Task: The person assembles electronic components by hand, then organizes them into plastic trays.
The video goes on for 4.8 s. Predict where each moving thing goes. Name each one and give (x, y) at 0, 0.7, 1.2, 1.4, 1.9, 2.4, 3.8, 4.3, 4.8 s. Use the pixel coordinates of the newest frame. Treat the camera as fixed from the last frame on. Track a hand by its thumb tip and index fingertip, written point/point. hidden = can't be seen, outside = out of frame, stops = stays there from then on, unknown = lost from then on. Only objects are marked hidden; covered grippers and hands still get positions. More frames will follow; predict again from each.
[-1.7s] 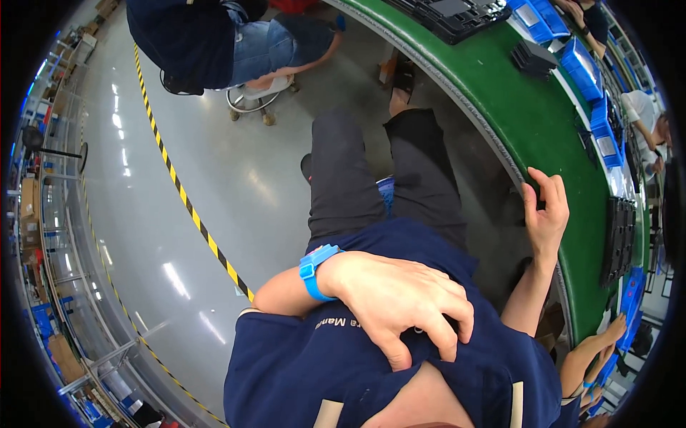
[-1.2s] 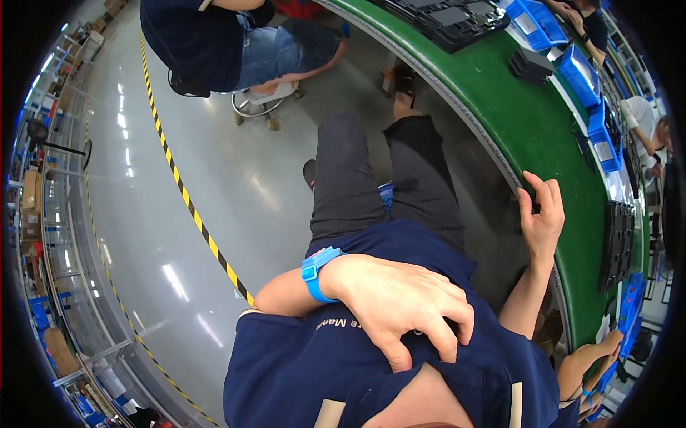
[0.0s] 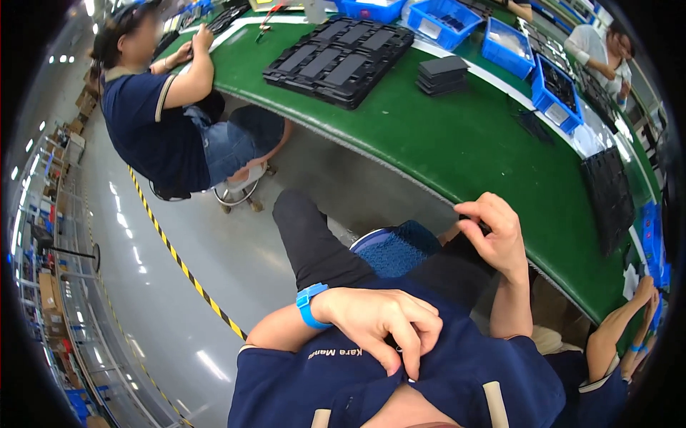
stack of black plastic trays: (609, 198) (609, 198) (609, 198) (609, 198) (609, 198) (609, 198) (599, 152) (592, 142) (594, 145)
left hand: (399, 378)/(410, 375) (507, 295)/(513, 290) (500, 238)/(512, 250) (498, 235)/(507, 246) (506, 252)/(512, 258) (525, 247)/(528, 249) (511, 237)/(518, 242) (513, 240)/(519, 243) (517, 248)/(521, 248)
right hand: (462, 223)/(463, 210) (530, 261)/(517, 245) (536, 242)/(515, 227) (536, 249)/(514, 230) (555, 217)/(546, 208) (578, 187)/(576, 198) (586, 189)/(590, 169) (588, 186)/(595, 165) (596, 193)/(603, 181)

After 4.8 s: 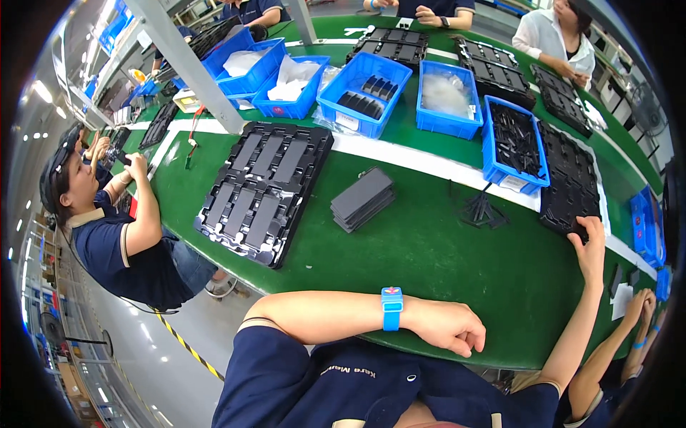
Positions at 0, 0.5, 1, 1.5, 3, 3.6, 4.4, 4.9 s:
stack of black plastic trays: (568, 180) (576, 187) (573, 189) (568, 188) (599, 184) (534, 277) (534, 170) (524, 167)
left hand: (465, 355)/(474, 349) (466, 353)/(475, 347) (458, 346)/(472, 343) (455, 345)/(469, 342) (478, 307)/(487, 310) (483, 262)/(488, 247) (444, 211)/(479, 196) (473, 238)/(474, 205)
right hand: (573, 238)/(581, 222) (579, 242)/(585, 231) (571, 239)/(577, 227) (572, 249)/(591, 217) (627, 243)/(623, 230) (614, 229)/(587, 214) (546, 247)/(542, 211) (520, 269)/(541, 232)

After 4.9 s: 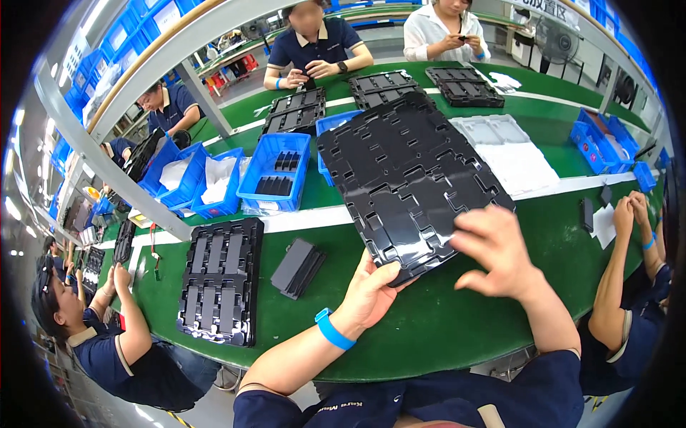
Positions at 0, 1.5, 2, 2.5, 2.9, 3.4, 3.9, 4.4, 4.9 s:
stack of black plastic trays: (413, 184) (476, 155) (477, 175) stops
black plastic tray: hidden hidden (480, 123) (473, 139) (470, 141) (427, 118) (197, 226) (228, 277) (226, 275)
left hand: (398, 264)/(395, 234) (438, 347)/(459, 318) (439, 331)/(456, 309) unknown
right hand: (462, 269)/(464, 228) (505, 196)/(503, 174) (510, 154)/(506, 137) (503, 178)/(496, 162) (513, 169)/(498, 155) (468, 183)/(447, 170) (393, 356)/(410, 338) (386, 359)/(397, 343) (381, 358)/(394, 343)

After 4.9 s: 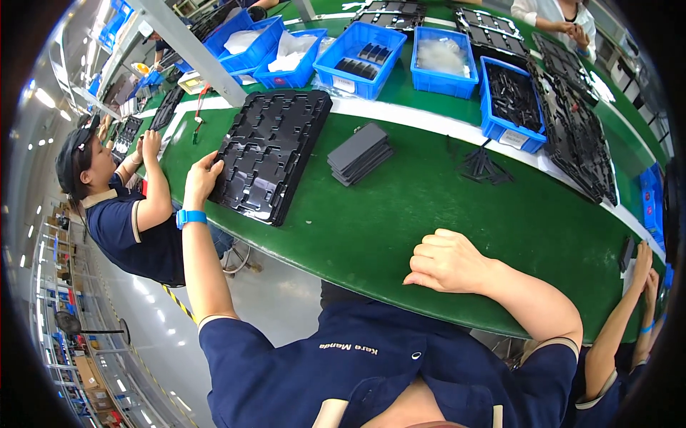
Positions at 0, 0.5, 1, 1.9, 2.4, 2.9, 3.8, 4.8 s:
bunch of flat black panels: (357, 148) (364, 142) (327, 109) (252, 107) (245, 102) (245, 112) (215, 170) (221, 165)
left hand: (221, 164)/(214, 152) (363, 169)/(356, 133) (329, 136)/(316, 97) (261, 119)/(241, 99) (253, 114)/(234, 97) (253, 121)/(231, 104) (218, 177)/(198, 159) (227, 174)/(198, 157)

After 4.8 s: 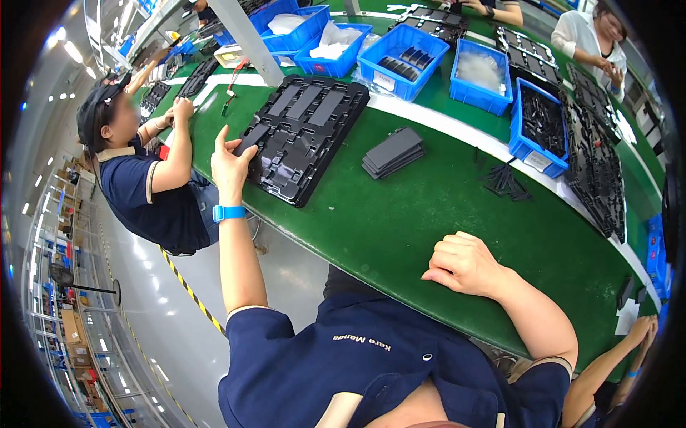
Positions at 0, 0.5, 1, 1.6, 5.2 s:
bunch of flat black panels: (250, 139) (264, 149) (272, 123) (302, 96) hidden
left hand: (253, 149)/(227, 127) (269, 157)/(242, 132) (286, 119)/(270, 103) (301, 109)/(291, 91) (330, 136)/(310, 112)

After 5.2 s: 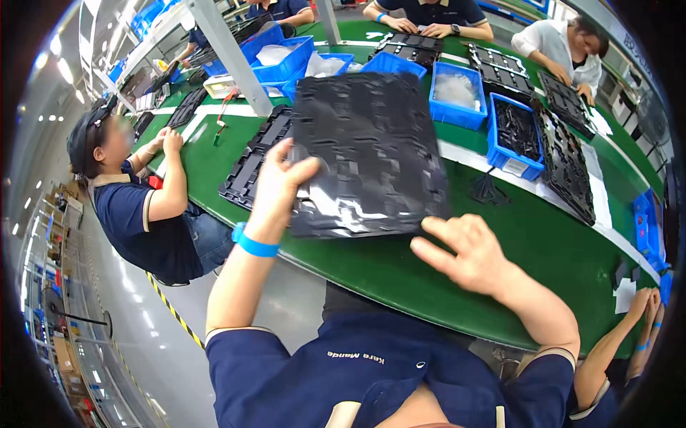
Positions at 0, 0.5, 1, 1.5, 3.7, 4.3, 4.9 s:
black plastic tray: (367, 155) (279, 159) (258, 140) (285, 168) stops
bunch of flat black panels: (377, 171) (377, 171) (377, 171) (377, 171) (312, 122) (286, 120) (266, 120)
left hand: (318, 163)/(297, 141) (239, 163)/(233, 149) (228, 150)/(227, 139) (242, 154)/(244, 141) (310, 137)/(296, 108) (289, 134)/(272, 110) (268, 130)/(251, 111)
right hand: (439, 255)/(419, 243) (398, 306)/(386, 293) stops

